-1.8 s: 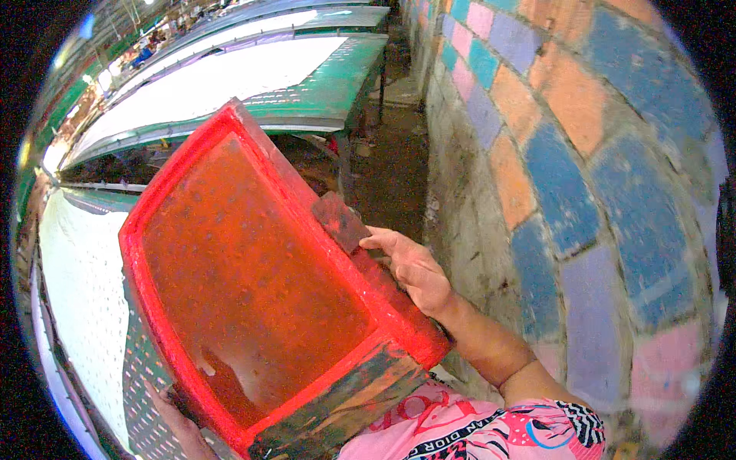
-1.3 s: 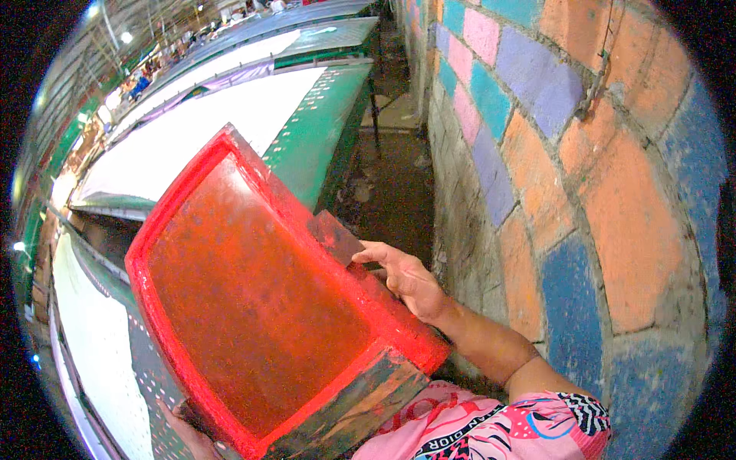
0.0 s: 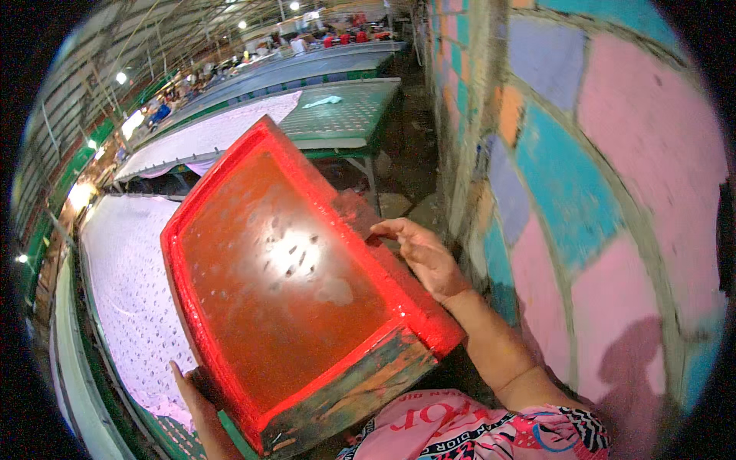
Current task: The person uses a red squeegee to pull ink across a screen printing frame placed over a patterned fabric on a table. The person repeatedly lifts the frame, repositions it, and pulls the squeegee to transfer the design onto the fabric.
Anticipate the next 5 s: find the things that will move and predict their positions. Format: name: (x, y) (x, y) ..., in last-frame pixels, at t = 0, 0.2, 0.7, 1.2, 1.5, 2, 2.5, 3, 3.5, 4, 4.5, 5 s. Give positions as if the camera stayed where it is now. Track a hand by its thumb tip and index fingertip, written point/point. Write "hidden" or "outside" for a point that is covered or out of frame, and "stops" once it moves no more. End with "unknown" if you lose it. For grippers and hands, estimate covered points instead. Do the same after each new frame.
red screen printing frame: (287, 282) (283, 250) (283, 206) (290, 189) (287, 210) (258, 246) (209, 256) (190, 252) (188, 246) (202, 267) (200, 255) (201, 252)
wooden squeegee with red blade: (351, 393) (349, 338) (357, 251) (365, 192) (370, 192) (323, 202) (256, 216) (230, 211) (222, 209) stops
left hand: (168, 359)/(193, 382) (174, 356)/(199, 369) (199, 333)/(228, 334) (249, 323)/(277, 316) (330, 339)/(349, 329) (366, 331)/(368, 349) (289, 303)/(295, 304) (240, 275)/(243, 281) (230, 269)/(237, 260) (232, 276)/(241, 278) (229, 272)/(237, 274) (226, 271)/(235, 276)
right hand: (402, 249)/(374, 231) (366, 200)/(345, 194) (344, 145)/(328, 153) (324, 129)/(310, 142) (302, 149)/(290, 161) (246, 184)/(236, 195) (191, 218)/(188, 227) (181, 221)/(179, 230) (177, 219)/(176, 228) (223, 198)/(218, 204) (219, 202)/(216, 209) (217, 208)/(218, 216)

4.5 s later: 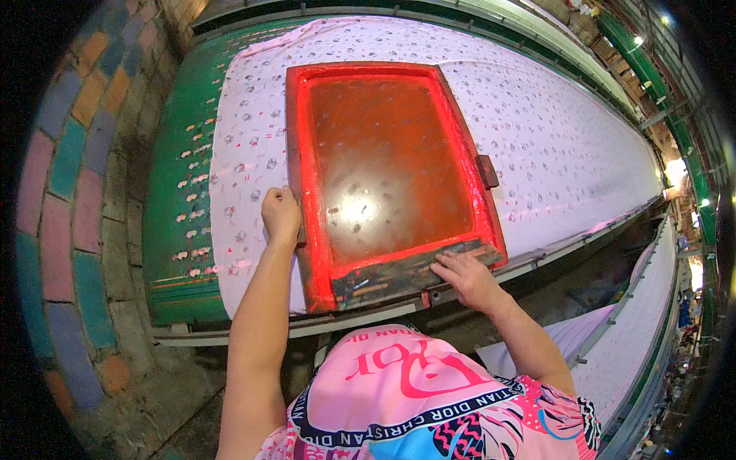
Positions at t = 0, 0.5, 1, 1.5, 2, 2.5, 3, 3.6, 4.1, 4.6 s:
red screen printing frame: (388, 176) (385, 179) (381, 175) (382, 168) (376, 163) (378, 166) (383, 173) (389, 174) (377, 170) (397, 169)
wooden squeegee with red blade: (414, 274) (418, 266) (403, 245) (378, 122) (372, 78) (377, 78) (397, 155) (419, 260) (430, 274) (412, 278)
left hand: (286, 187)/(287, 198) (288, 183)/(287, 193) (283, 179)/(286, 194) (271, 193)/(275, 207) (262, 200)/(271, 215) (262, 201)/(272, 217) (271, 190)/(273, 204) (276, 182)/(273, 187) (262, 182)/(252, 195) (264, 185)/(252, 204)
right hand: (452, 281)/(436, 265) (434, 267)/(416, 255) (417, 249)/(400, 235) (382, 126)/(375, 120) (376, 78)/(364, 71) (383, 79)/(371, 76) (402, 157)/(391, 153) (418, 269)/(412, 254) (441, 286)/(437, 266) (479, 193)/(480, 179)

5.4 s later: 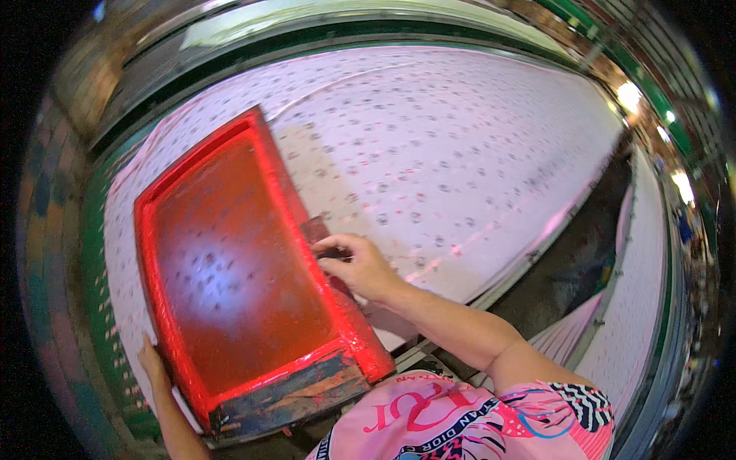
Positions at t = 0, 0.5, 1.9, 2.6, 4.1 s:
red screen printing frame: (244, 276) (376, 203) (478, 169) (475, 180) (463, 176)
wooden squeegee with red blade: (290, 396) (423, 306) (522, 247) (523, 239) (425, 114)
left hand: (143, 330)/(160, 346) (212, 263)/(238, 281) (390, 211)/(400, 231) (406, 198)/(399, 218) (397, 222)/(397, 232)
right hand: (322, 261)/(318, 251) (455, 175)/(450, 168) (530, 177)/(527, 165) (531, 237)/(521, 231) (427, 114)/(417, 110)

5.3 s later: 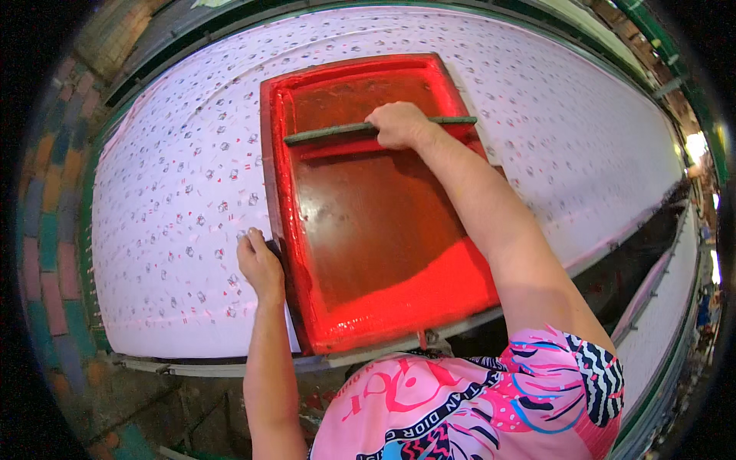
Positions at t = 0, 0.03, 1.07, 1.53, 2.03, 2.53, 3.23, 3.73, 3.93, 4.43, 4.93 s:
red screen printing frame: (382, 195) (384, 197) (388, 183) (376, 184) (396, 185) (400, 178) (562, 154) (589, 155) (593, 156) (570, 161) (585, 163)
wooden squeegee with red blade: (382, 131) (385, 139) (422, 309) (437, 308) (428, 309) (439, 309) (597, 236) (615, 228) (618, 226) (599, 235) (602, 219)
left hand: (254, 231)/(262, 241) (254, 229)/(262, 239) (252, 211)/(254, 219) (245, 222)/(242, 233) (247, 223)/(248, 242) (232, 220)/(238, 239) (458, 151)/(463, 171) (532, 161)/(532, 177) (543, 160)/(545, 179) (533, 159)/(527, 181) (545, 155)/(533, 174)
right hand: (386, 134)/(376, 133) (388, 142)/(379, 140) (403, 336)/(409, 307) (500, 244)/(500, 227) (490, 197)/(488, 187) (510, 177)/(505, 168) (602, 158)/(600, 153) (618, 166)/(615, 162) (618, 167)/(615, 162) (615, 244)/(612, 234) (609, 223)/(603, 217)

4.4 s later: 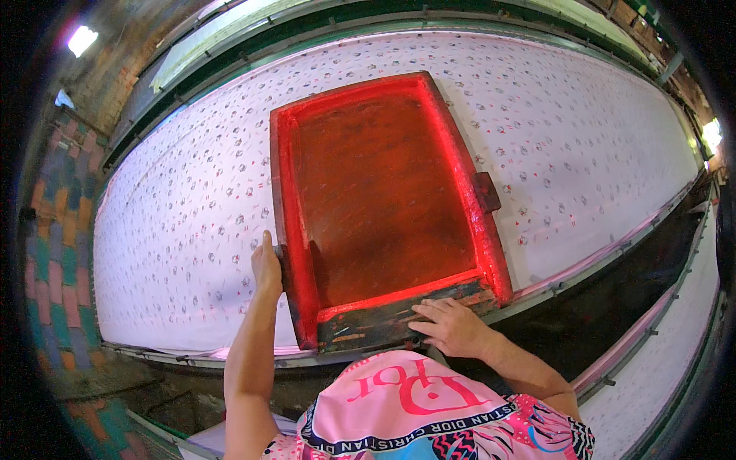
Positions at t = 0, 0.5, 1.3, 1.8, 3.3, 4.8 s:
red screen printing frame: (385, 205) (374, 211) (363, 213) (368, 203) (372, 209) (375, 202)
wooden squeegee with red blade: (405, 317) (404, 297) (378, 239) (357, 138) (371, 157) (413, 314)
left hand: (262, 233)/(277, 253) (266, 227)/(283, 245) (266, 232)/(280, 247) (261, 246)/(272, 254) (256, 240)/(269, 251) (261, 232)/(255, 249)
right hand: (428, 336)/(414, 321) (412, 303)/(399, 294) (387, 243)/(372, 231) (363, 140)/(353, 136) (376, 158)/(371, 158) (474, 261)/(475, 241)

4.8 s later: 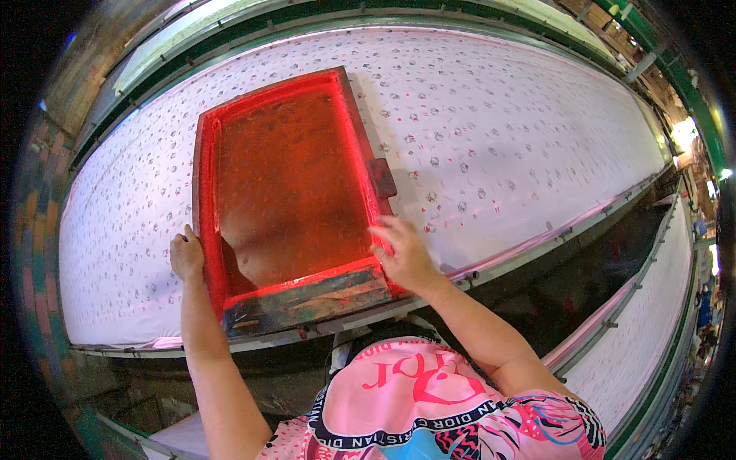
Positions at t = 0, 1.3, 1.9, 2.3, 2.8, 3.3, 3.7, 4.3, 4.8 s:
red screen printing frame: (293, 195) (356, 163) (494, 142) (518, 140) (500, 149) (508, 149) (515, 151) (517, 149) (509, 145)
wooden squeegee with red blade: (308, 302) (386, 269) (539, 221) (561, 213) (559, 214) (557, 210) (556, 214) (536, 177) (495, 103)
left hand: (187, 225)/(185, 241) (207, 203)/(222, 223) (380, 161)/(385, 176) (429, 156)/(435, 172) (440, 155)/(445, 174) (446, 153)/(437, 174) (454, 147)/(442, 164) (456, 148)/(452, 166) (452, 157)/(447, 172)
right hand: (373, 250)/(373, 229) (442, 141)/(440, 136) (553, 144)/(550, 142) (568, 148)/(565, 145) (569, 201)/(565, 185) (564, 218)/(557, 208) (560, 217)/(550, 210) (538, 180)/(529, 171) (497, 106)/(487, 100)

